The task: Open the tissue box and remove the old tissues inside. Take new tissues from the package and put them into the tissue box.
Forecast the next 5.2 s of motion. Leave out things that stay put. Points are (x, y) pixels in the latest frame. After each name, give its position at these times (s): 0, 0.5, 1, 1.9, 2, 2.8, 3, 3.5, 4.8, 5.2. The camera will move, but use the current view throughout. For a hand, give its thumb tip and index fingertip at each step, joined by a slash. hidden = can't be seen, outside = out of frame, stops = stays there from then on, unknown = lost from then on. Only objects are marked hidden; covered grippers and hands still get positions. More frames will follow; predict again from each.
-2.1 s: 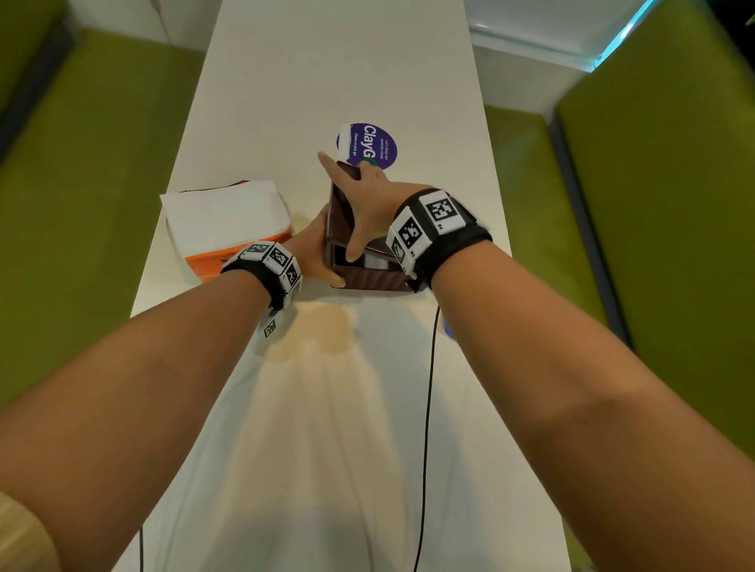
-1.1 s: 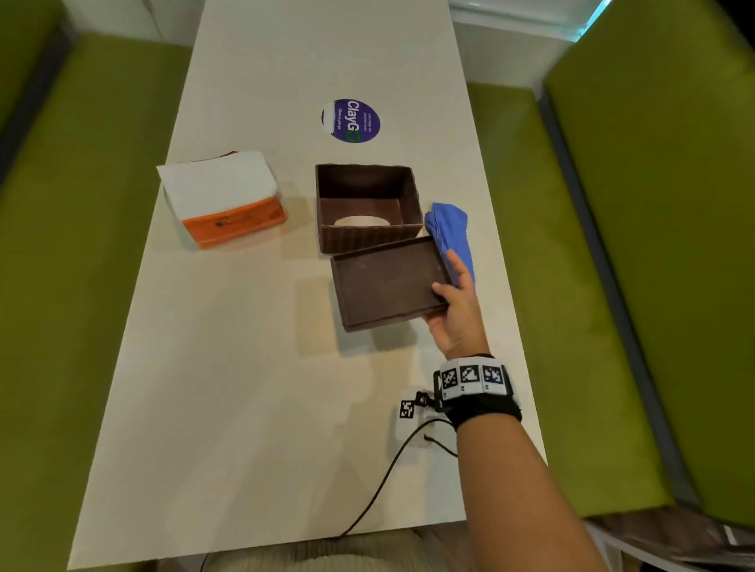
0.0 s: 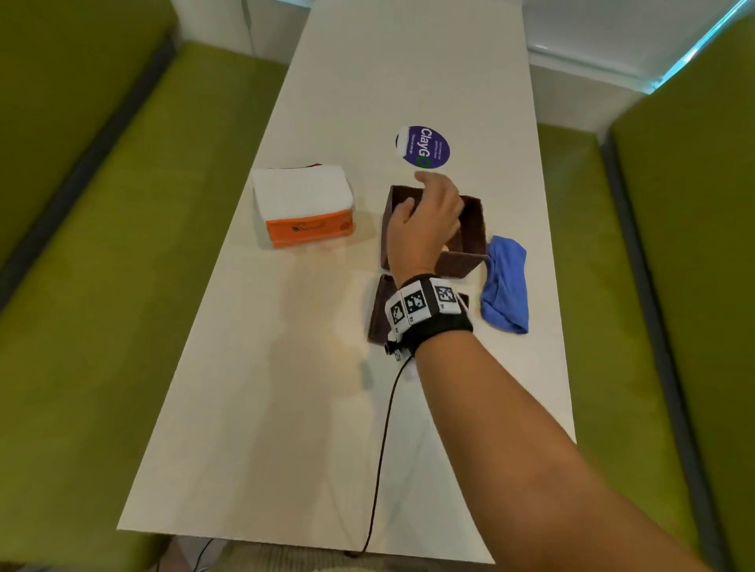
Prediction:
orange plastic tissue package: (307, 217) (307, 217) (307, 217) (309, 233) (307, 235) (304, 220) stops
stack of white tissues: (303, 192) hidden hidden (302, 203) (301, 200) (378, 185) (390, 217) (418, 217) (442, 221) (440, 228)

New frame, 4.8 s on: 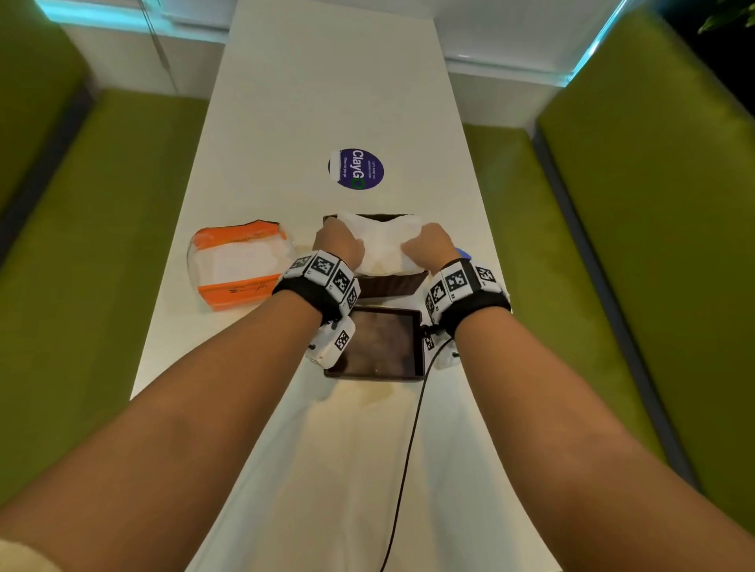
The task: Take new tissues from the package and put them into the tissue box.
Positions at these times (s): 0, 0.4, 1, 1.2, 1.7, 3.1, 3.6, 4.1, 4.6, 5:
stack of white tissues: (241, 262) (241, 262) (241, 262) (241, 262) (241, 262) hidden (247, 258) (235, 258) (271, 196) (329, 207)
left hand: (356, 236)/(333, 228) (365, 242)/(331, 212) unknown

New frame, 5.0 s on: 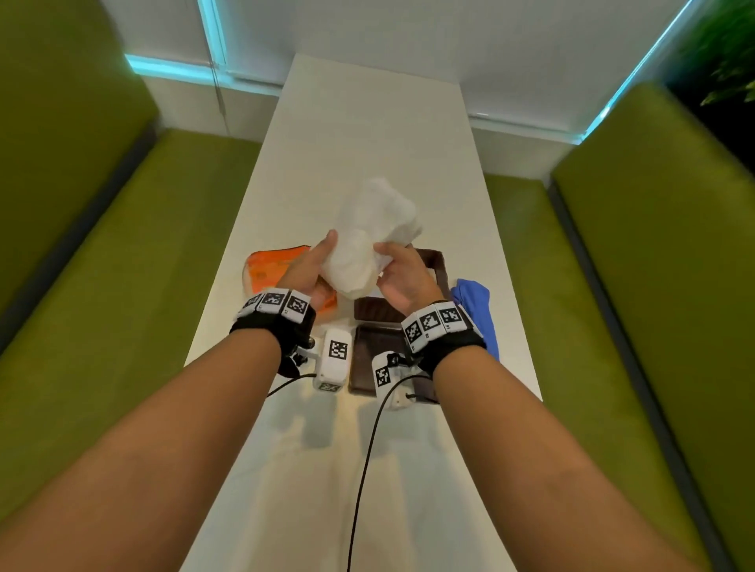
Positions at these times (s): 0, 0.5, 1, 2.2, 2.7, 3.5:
stack of white tissues: (369, 236) (385, 285) (383, 246) (411, 262) (402, 274) hidden
left hand: (337, 231)/(352, 242) (368, 244)/(354, 259) (317, 219)/(369, 232) (389, 258)/(368, 242) (390, 269)/(370, 262) unknown
right hand: (370, 245)/(370, 222) (421, 245)/(400, 261) (399, 267)/(409, 237) (441, 266)/(457, 234) (430, 279)/(429, 259) unknown

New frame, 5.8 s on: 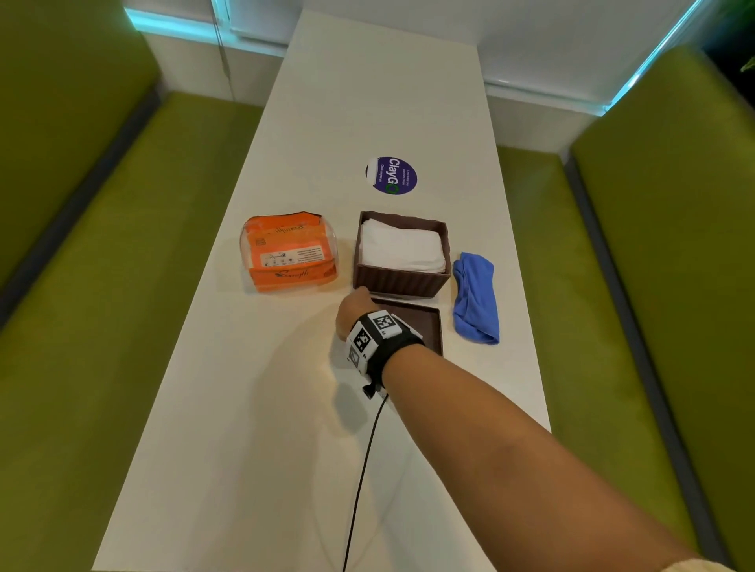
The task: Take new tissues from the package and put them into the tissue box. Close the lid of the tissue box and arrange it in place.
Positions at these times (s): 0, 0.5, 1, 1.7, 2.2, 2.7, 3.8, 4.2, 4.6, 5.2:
flat brown tissue box lid: hidden hidden hidden hidden hidden (404, 230) (405, 244) (406, 242) (404, 245) (403, 250)

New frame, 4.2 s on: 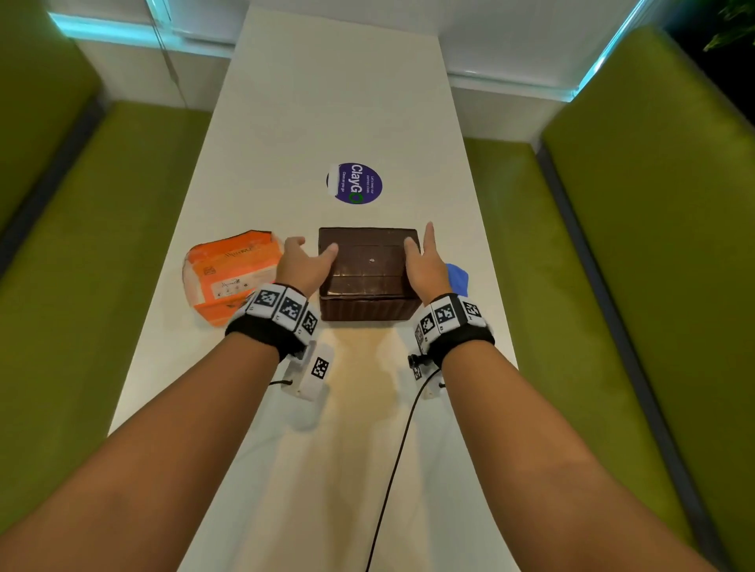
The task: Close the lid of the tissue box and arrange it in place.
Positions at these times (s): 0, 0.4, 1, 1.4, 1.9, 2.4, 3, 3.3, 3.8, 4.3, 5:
brown woven tissue box: (369, 283) (371, 281) (368, 291) (368, 291) (368, 291) (368, 291) (368, 291) (368, 291) (369, 301) stops
flat brown tissue box lid: (369, 262) (369, 263) (367, 270) (367, 271) (366, 274) (367, 277) (365, 281) (369, 284) (369, 285) (365, 286) (370, 262)
left hand: (333, 245)/(303, 238) (338, 236)/(338, 250) (346, 250)/(335, 223) (341, 240)/(305, 237) (333, 245)/(314, 264) (350, 254)/(320, 228) (335, 251)/(302, 249) (363, 267)/(350, 235) (331, 250)/(316, 282) (339, 259)/(317, 256) (320, 237)/(318, 242)
right hand: (414, 240)/(433, 222) (402, 245)/(411, 235) (397, 247)/(402, 230) (403, 240)/(425, 234) (407, 248)/(418, 228) (391, 251)/(404, 231) (399, 244)/(408, 226) (383, 255)/(402, 226) (404, 250)/(406, 256) (412, 254)/(413, 233) (422, 230)/(423, 232)

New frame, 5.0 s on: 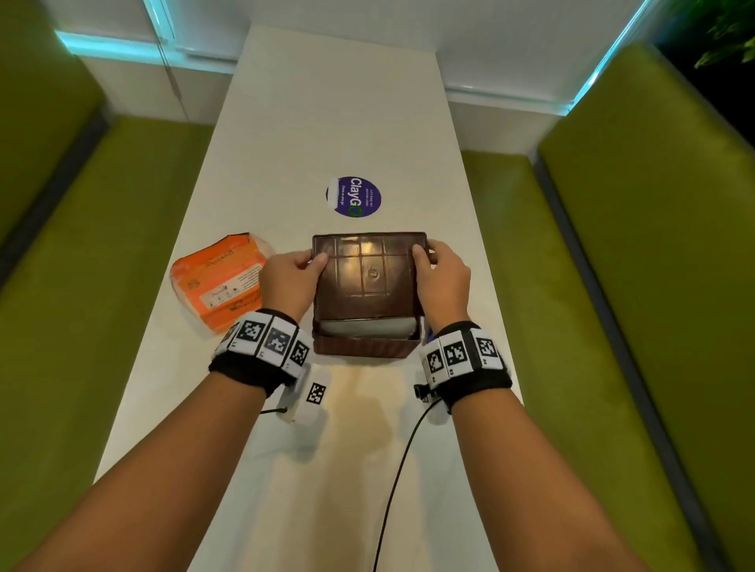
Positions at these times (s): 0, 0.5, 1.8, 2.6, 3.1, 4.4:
brown woven tissue box: (367, 323) (367, 323) (365, 328) (368, 324) (360, 322) (365, 304)
flat brown tissue box lid: (369, 276) (365, 301) (365, 316) (368, 308) (361, 308) hidden
left hand: (320, 252)/(317, 257) (321, 275)/(313, 271) (342, 282)/(335, 320) (364, 293)/(353, 262) (318, 236)/(304, 282) (323, 294)/(316, 271)
right hand: (421, 245)/(422, 246) (405, 280)/(405, 270) (403, 276)/(391, 296) (377, 283)/(390, 258) (408, 267)/(430, 283) (395, 307)/(411, 269)

